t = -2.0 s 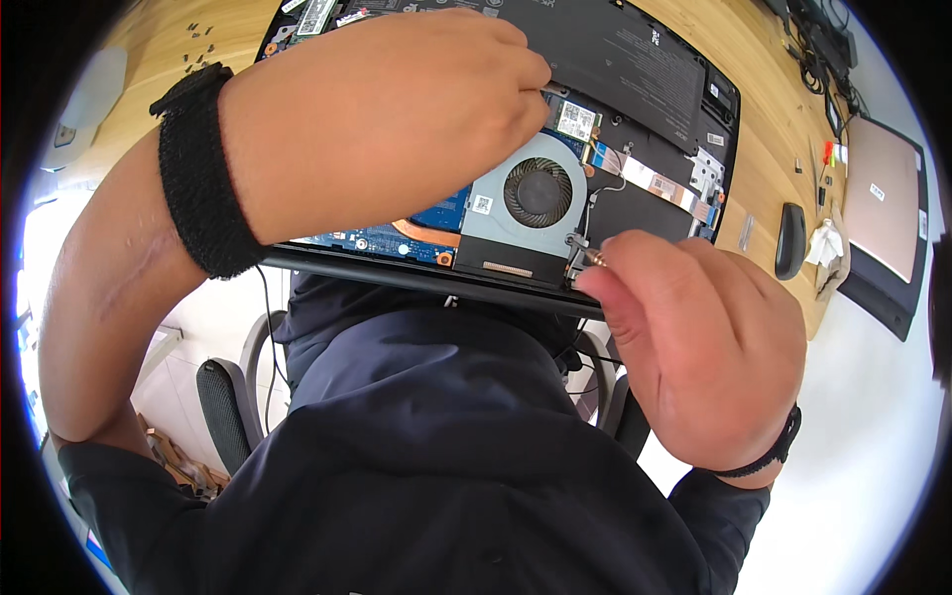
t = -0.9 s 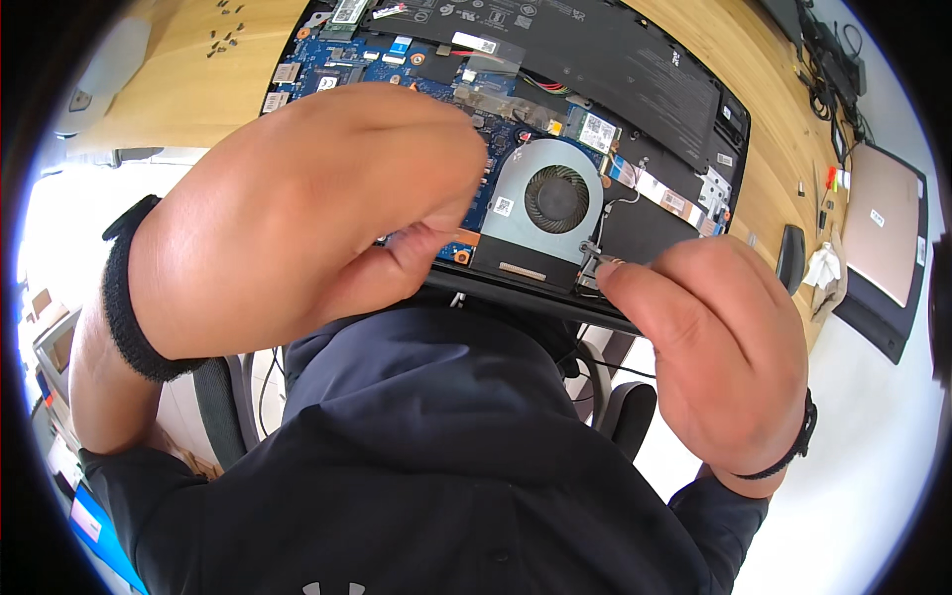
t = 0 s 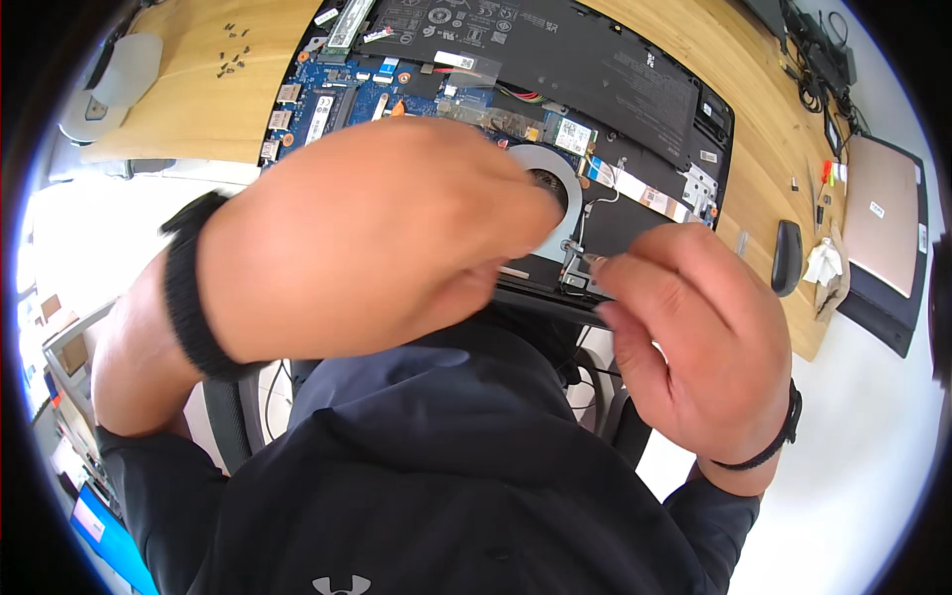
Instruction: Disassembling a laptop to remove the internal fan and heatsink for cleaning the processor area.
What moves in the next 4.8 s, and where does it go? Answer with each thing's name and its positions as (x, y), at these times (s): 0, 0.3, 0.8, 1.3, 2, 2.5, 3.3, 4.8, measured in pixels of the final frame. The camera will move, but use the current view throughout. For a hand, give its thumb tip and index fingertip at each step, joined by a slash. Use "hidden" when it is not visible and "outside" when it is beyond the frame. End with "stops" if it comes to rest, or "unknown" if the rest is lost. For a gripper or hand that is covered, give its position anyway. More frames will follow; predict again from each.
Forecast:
copper-colored precision screwdriver: (591, 260) (597, 264) (639, 266) hidden hidden hidden (607, 252) (694, 226)
left hand: (467, 248)/(496, 237) (207, 238)/(232, 208) (167, 192)/(175, 208) (202, 150)/(206, 155) (240, 142)/(243, 148) (178, 161)/(183, 158) (414, 326)/(430, 253) (499, 135)/(506, 121)
right hand: (610, 298)/(615, 270) (636, 300)/(620, 285) (656, 289)/(645, 257) (695, 295)/(699, 279) (703, 304)/(699, 289) (652, 293)/(661, 272) (627, 270)/(618, 245) (686, 223)/(698, 198)

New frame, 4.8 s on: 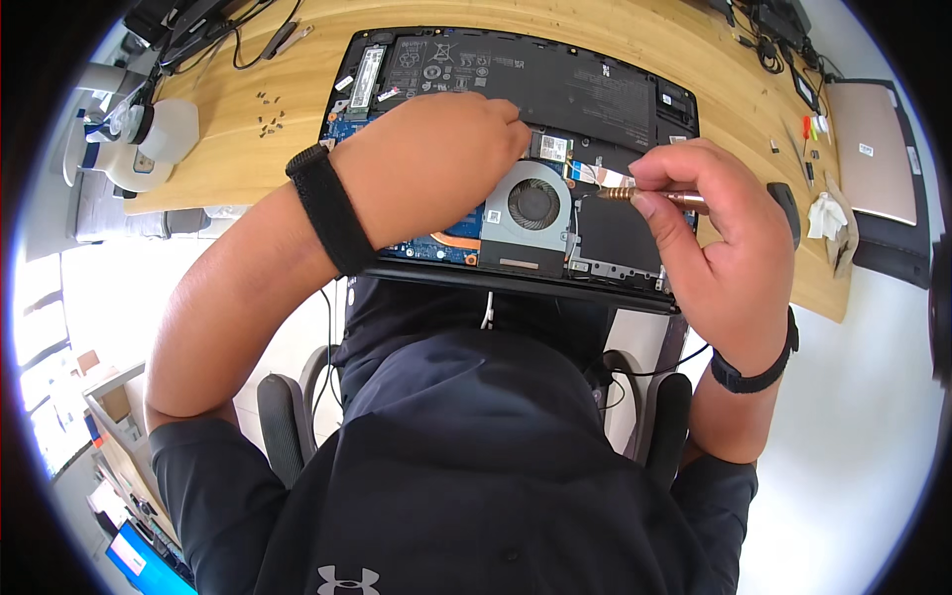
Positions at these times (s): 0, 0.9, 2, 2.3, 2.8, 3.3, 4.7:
copper-colored precision screwdriver: (654, 195) (558, 137) hidden hidden hidden (664, 135) (600, 221)
left hand: (488, 162)/(492, 149) (483, 149)/(489, 130) (555, 161)/(543, 161) (544, 152)/(534, 153) (510, 172)/(506, 166) (500, 172)/(495, 152) (490, 172)/(479, 168)
right hand: (650, 195)/(649, 170) (555, 135)/(533, 106) (567, 146)/(562, 125) (552, 137)/(548, 120) (552, 156)/(526, 135) (637, 137)/(635, 103) (583, 233)/(588, 212)

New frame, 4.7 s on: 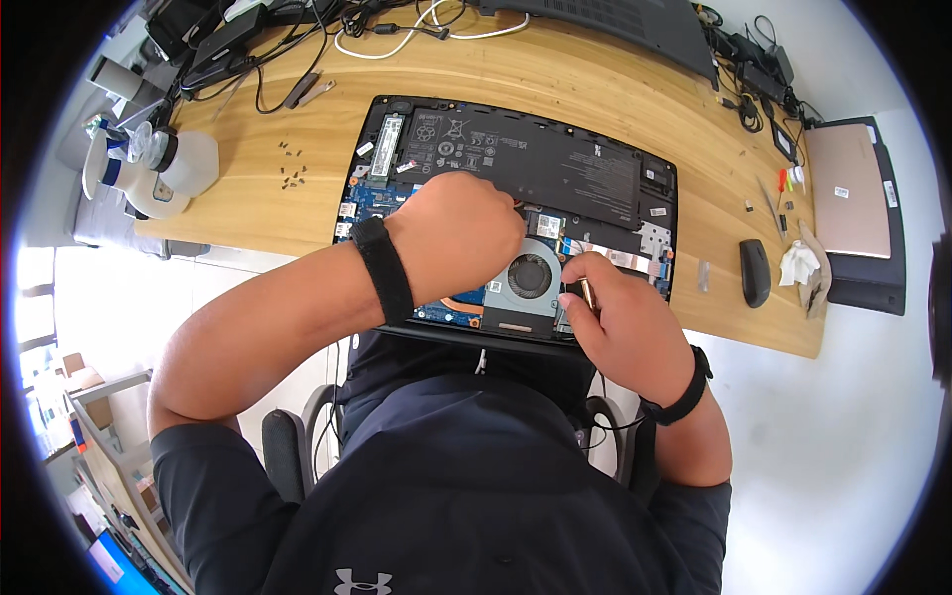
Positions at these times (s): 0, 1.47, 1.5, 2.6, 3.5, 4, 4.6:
copper-colored precision screwdriver: (586, 290) (591, 295) (590, 295) (612, 373) (618, 370) (619, 330) (643, 307)
left hand: (492, 242)/(482, 238) (493, 152)/(473, 146) (488, 129)/(468, 125) (433, 152)/(444, 116) (479, 393)/(488, 310) (461, 391)/(471, 290) (449, 413)/(481, 271)
right hand: (570, 300)/(576, 282) (574, 303)/(579, 287) (575, 303)/(580, 288) (590, 325)/(564, 299) (609, 320)/(569, 296) (620, 331)/(570, 306) (641, 322)/(589, 296)

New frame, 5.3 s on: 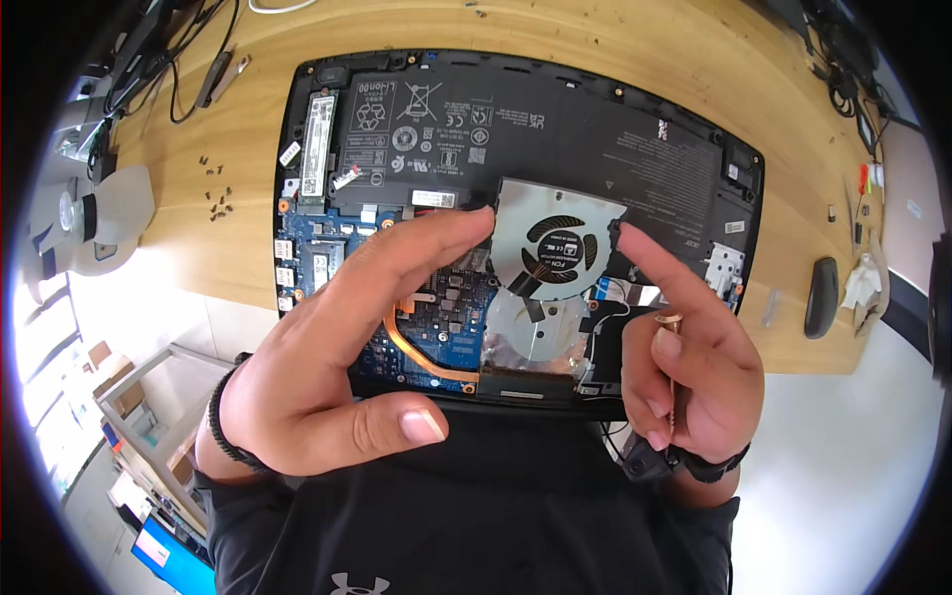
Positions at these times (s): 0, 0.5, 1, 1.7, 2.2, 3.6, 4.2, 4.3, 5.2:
copper-colored precision screwdriver: (671, 379) (706, 320) (753, 461) (370, 273) (381, 259) (346, 267) (343, 275) (379, 262) (341, 261)
left hand: (448, 474)/(462, 219) (321, 434)/(379, 221) (290, 351)/(259, 294) (289, 295)/(292, 269) (360, 259)/(363, 230) (314, 309)/(360, 209) (352, 297)/(329, 279) (329, 327)/(304, 250) (338, 329)/(395, 190)
right hand: (666, 329)/(622, 236) (719, 318)/(668, 239) (846, 482)/(836, 411) (386, 272)/(358, 271) (390, 263)/(361, 253) (374, 258)/(339, 290) (386, 286)/(334, 337) (429, 273)/(366, 324) (345, 272)/(342, 272)

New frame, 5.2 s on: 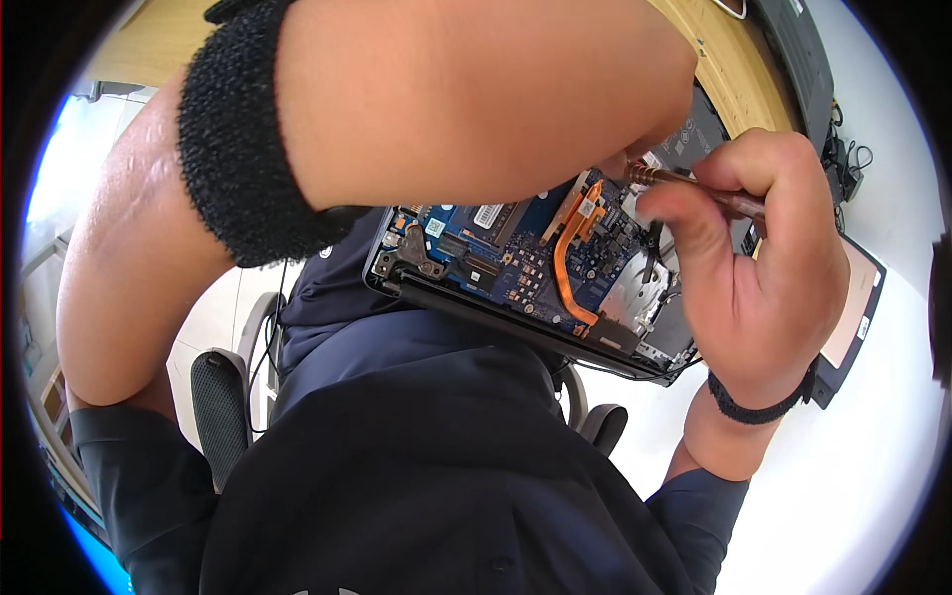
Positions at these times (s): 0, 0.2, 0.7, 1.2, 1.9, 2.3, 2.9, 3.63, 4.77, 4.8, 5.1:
copper-colored precision screwdriver: (687, 184) (644, 173) (652, 179) (722, 196) (694, 194) (700, 194) (646, 276) (606, 282) (568, 273) (570, 273) (594, 277)
left hand: (531, 232)/(625, 129) (488, 215)/(650, 136) (535, 228)/(671, 105) (566, 208)/(653, 116) (557, 196)/(608, 162) (571, 189)/(616, 159) (590, 177)/(610, 149) (612, 198)/(611, 170) (623, 195)/(600, 164) (624, 195)/(601, 164) (608, 191)/(605, 162)
right hand: (645, 186)/(700, 197) (640, 182)/(698, 198) (659, 190)/(711, 212) (669, 179)/(702, 178) (647, 203)/(671, 189) (686, 181)/(703, 171) (668, 293)/(689, 320) (591, 299)/(641, 308) (598, 343)/(587, 317) (601, 342)/(586, 317) (583, 294)/(622, 293)

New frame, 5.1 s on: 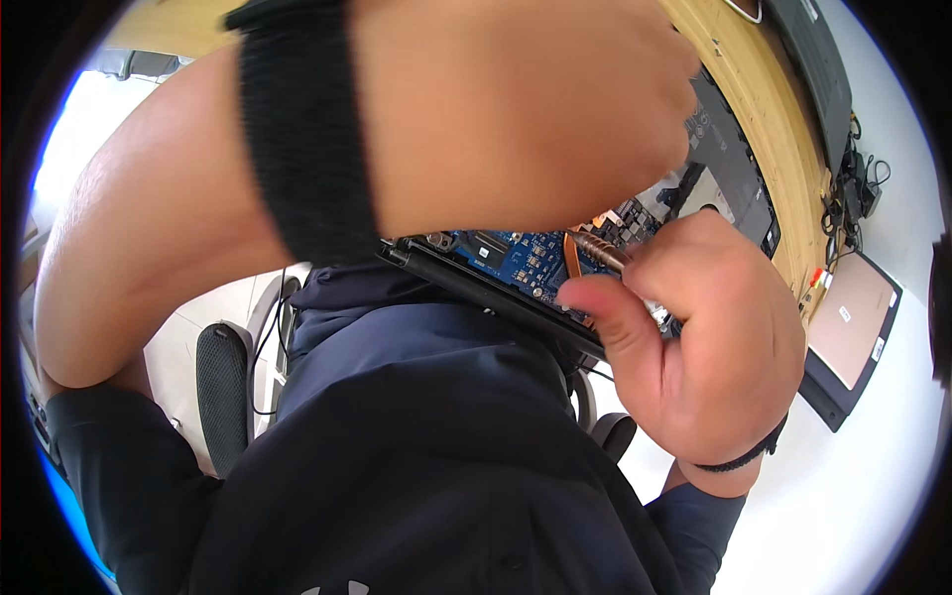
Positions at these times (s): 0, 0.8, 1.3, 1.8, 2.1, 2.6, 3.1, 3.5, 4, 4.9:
copper-colored precision screwdriver: (607, 254) hidden hidden (632, 284) (623, 268) (630, 260) (626, 254) (651, 267) (604, 253) (625, 260)
left hand: (624, 174)/(622, 146) (520, 265)/(559, 233) (510, 263)/(554, 236) (520, 258)/(560, 224) (474, 231)/(517, 144) (388, 275)/(407, 173) (396, 273)/(414, 170) (397, 274)/(413, 166) (456, 229)/(511, 182) (566, 232)/(598, 213)
right hand: (596, 275)/(634, 268) (602, 301)/(633, 308) (588, 330)/(615, 299) (610, 300)/(630, 307) (626, 296)/(669, 319) (592, 284)/(648, 292) (613, 282)/(648, 273) (610, 283)/(631, 282) (604, 306)/(627, 281) (650, 292)/(642, 256)

